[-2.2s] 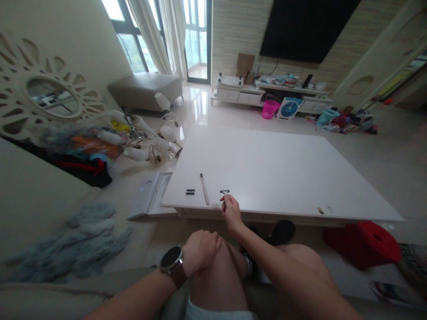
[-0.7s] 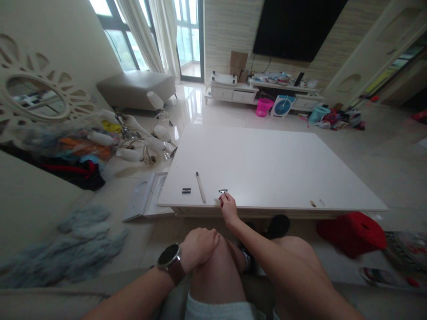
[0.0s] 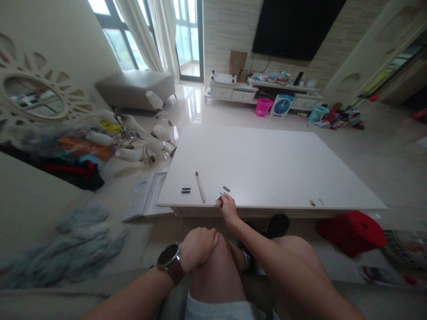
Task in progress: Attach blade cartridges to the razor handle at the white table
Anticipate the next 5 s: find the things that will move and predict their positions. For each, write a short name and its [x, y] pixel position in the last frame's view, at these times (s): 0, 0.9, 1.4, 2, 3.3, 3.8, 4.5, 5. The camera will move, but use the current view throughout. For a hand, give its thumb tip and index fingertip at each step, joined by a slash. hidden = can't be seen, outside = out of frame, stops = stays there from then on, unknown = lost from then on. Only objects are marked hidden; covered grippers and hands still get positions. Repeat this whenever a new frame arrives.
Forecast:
black and silver razor handle: [221, 197] [206, 205] [202, 215] stops
right hand: [221, 193]/[220, 200] [205, 208]/[207, 215] [202, 218]/[204, 225] stops

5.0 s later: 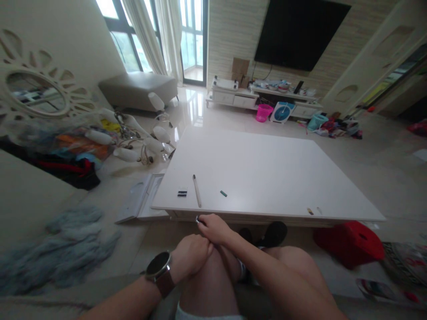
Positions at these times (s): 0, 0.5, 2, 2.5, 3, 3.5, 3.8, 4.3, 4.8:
black and silver razor handle: [199, 220] [200, 222] [197, 220] [198, 220] [203, 215] [209, 210] [206, 208] [216, 205] [239, 198]
left hand: [210, 244]/[207, 251] [210, 244]/[207, 251] [209, 246]/[207, 252] [210, 245]/[207, 252] [210, 246]/[209, 250] [212, 241]/[214, 224] [211, 238]/[211, 222] [217, 243]/[211, 245] [217, 246]/[211, 247]
right hand: [199, 224]/[199, 229] [199, 224]/[200, 230] [197, 224]/[197, 225] [197, 225]/[196, 225] [199, 220]/[198, 222] [205, 203]/[209, 207] [202, 210]/[205, 208] [215, 199]/[216, 197] [238, 195]/[238, 196]

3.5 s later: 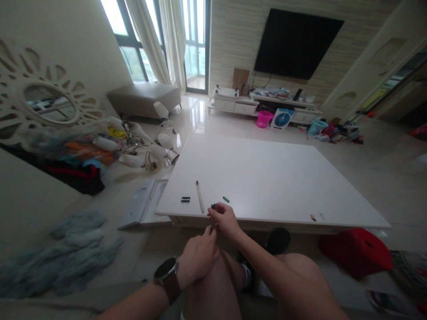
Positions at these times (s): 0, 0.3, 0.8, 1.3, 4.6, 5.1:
black and silver razor handle: [213, 215] [209, 213] [218, 211] [240, 204] stops
green razor blade cartridge: [226, 199] [226, 199] [226, 199] [226, 199] [268, 213] [253, 203]
left hand: [215, 247]/[217, 229] [214, 244]/[215, 228] [221, 249]/[215, 251] [221, 252]/[215, 253] unknown
right hand: [208, 209]/[212, 213] [206, 215]/[209, 214] [218, 205]/[219, 202] [241, 201]/[240, 201] [266, 213]/[262, 210] [255, 205]/[252, 204]

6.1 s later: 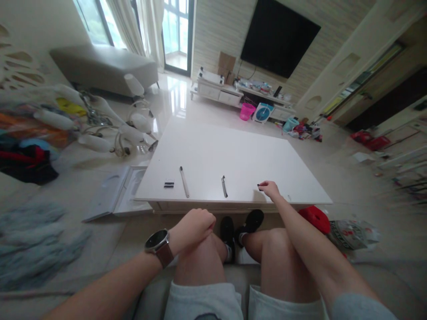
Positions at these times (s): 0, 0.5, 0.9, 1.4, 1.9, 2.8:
green razor blade cartridge: [260, 185] [260, 187] [263, 189] [263, 187] [259, 187] [242, 184]
left hand: [209, 228]/[209, 231] [211, 230]/[209, 234] [208, 236]/[207, 238] stops
right hand: [259, 188]/[259, 187] [261, 189]/[261, 188] [265, 190]/[265, 189] [263, 188]/[263, 187] [262, 188]/[261, 187] [242, 184]/[243, 186]

